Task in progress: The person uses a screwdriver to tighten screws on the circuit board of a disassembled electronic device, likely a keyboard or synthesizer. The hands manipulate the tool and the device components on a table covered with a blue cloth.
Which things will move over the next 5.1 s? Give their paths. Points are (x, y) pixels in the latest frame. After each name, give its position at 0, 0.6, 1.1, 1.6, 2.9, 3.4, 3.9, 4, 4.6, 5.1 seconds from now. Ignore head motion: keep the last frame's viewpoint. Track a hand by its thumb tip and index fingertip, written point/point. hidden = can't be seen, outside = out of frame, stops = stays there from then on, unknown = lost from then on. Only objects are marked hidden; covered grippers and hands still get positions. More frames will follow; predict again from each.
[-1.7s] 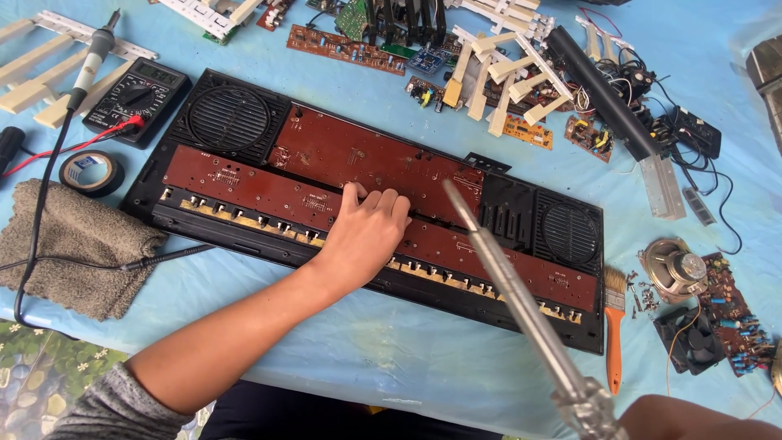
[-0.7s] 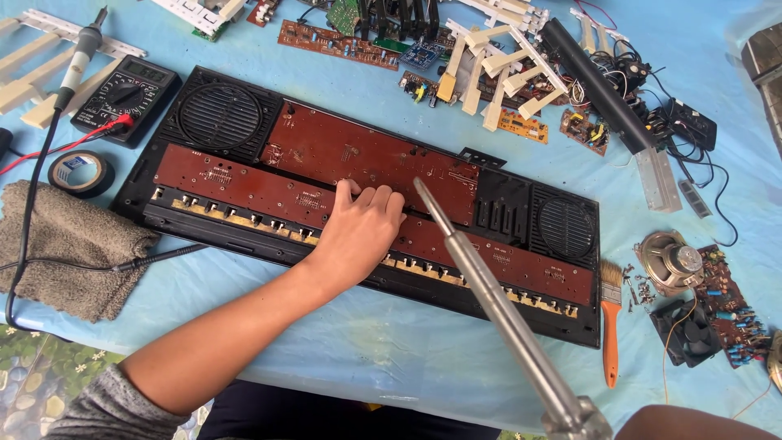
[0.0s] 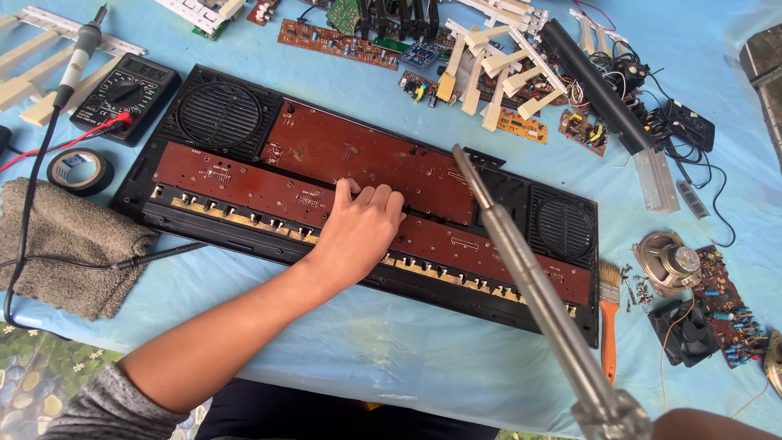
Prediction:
clear-handled tester screwdriver: (589, 381) (598, 263) (543, 177) (512, 195) (487, 192) (464, 223) stops
left hand: (395, 203)/(383, 220) (396, 213)/(387, 212) (398, 216)/(389, 214) (401, 213)/(391, 212) (391, 220)/(392, 222) (389, 224)/(383, 209) (399, 246)/(394, 218) (398, 245)/(395, 219) (399, 244)/(395, 223) (398, 238)/(392, 219)
right hand: (621, 424)/(611, 406) (599, 361)/(624, 362) (535, 178)/(531, 169) (524, 208)/(523, 190) (491, 204)/(489, 193) (477, 222)/(477, 219) (476, 224)/(481, 217) (474, 225)/(481, 216) (473, 214)/(461, 215) (466, 218)/(458, 216)

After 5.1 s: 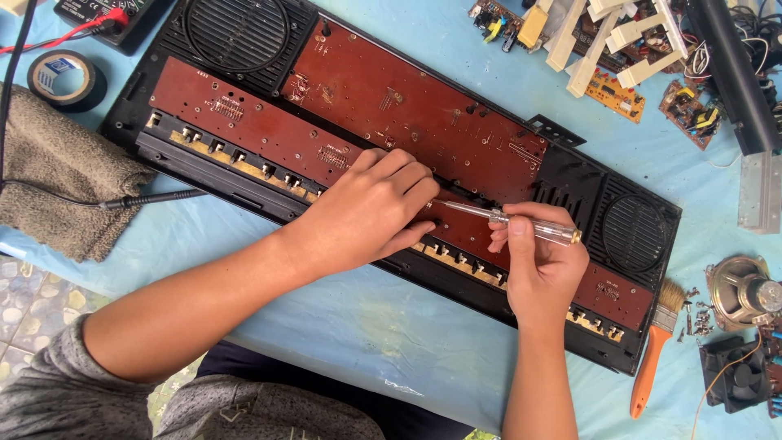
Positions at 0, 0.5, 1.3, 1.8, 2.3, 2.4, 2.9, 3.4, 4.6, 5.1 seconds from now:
clear-handled tester screwdriver: (508, 220) (505, 220) (508, 228) (506, 232) (514, 229) (510, 227) (518, 230) (511, 228) (537, 238) (547, 246)
left hand: (425, 224)/(422, 199) (424, 210)/(426, 192) (419, 205)/(423, 197) (425, 196)/(425, 198) (416, 186)/(423, 192) (416, 187)/(423, 192) (413, 189)/(423, 195) (411, 189)/(424, 196) (421, 194)/(419, 194) (427, 203)/(426, 190)
right hand: (518, 217)/(507, 211) (508, 216)/(506, 212) (505, 223)/(508, 216) (503, 226)/(506, 222) (516, 220)/(512, 219) (512, 220)/(507, 218) (518, 220)/(510, 218) (506, 220)/(499, 218) (542, 228)/(531, 225) (555, 236)/(540, 234)

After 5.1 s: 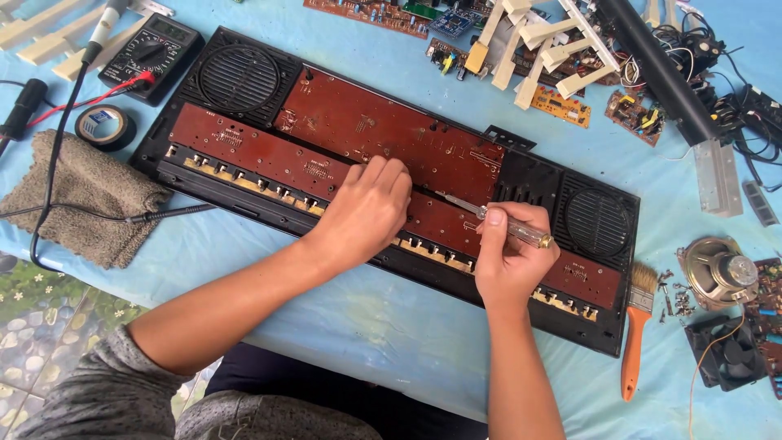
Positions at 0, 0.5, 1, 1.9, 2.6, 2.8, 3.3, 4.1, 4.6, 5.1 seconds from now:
left hand: (400, 200)/(398, 189) (404, 196)/(398, 188) (404, 198)/(399, 193) (403, 197)/(400, 192) (389, 181)/(388, 178) (401, 197)/(394, 189) (396, 190)/(395, 194) (398, 201)/(403, 183) (400, 186)/(398, 185) (390, 205)/(389, 204)

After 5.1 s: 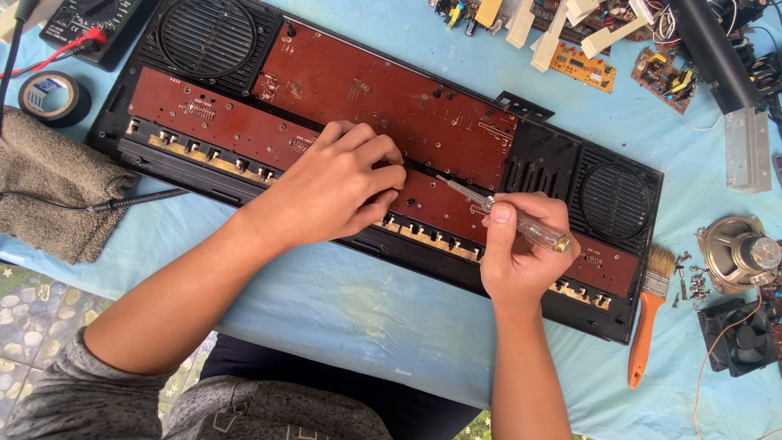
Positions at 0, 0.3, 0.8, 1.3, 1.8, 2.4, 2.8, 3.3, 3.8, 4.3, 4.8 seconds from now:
left hand: (390, 190)/(389, 189) (395, 182)/(397, 171) (399, 170)/(399, 168) (395, 185)/(392, 186) (396, 186)/(394, 180) (400, 170)/(393, 172) (404, 176)/(395, 173) (397, 185)/(393, 185) (398, 176)/(387, 179) (398, 180)/(387, 184) (399, 182)/(391, 184)
right hand: (505, 202)/(499, 201) (504, 200)/(498, 200) (504, 201)/(498, 201) (501, 203)/(497, 204) (494, 205)/(490, 206) (494, 204)/(490, 206) (493, 203)/(490, 204) (489, 203)/(483, 204) stops

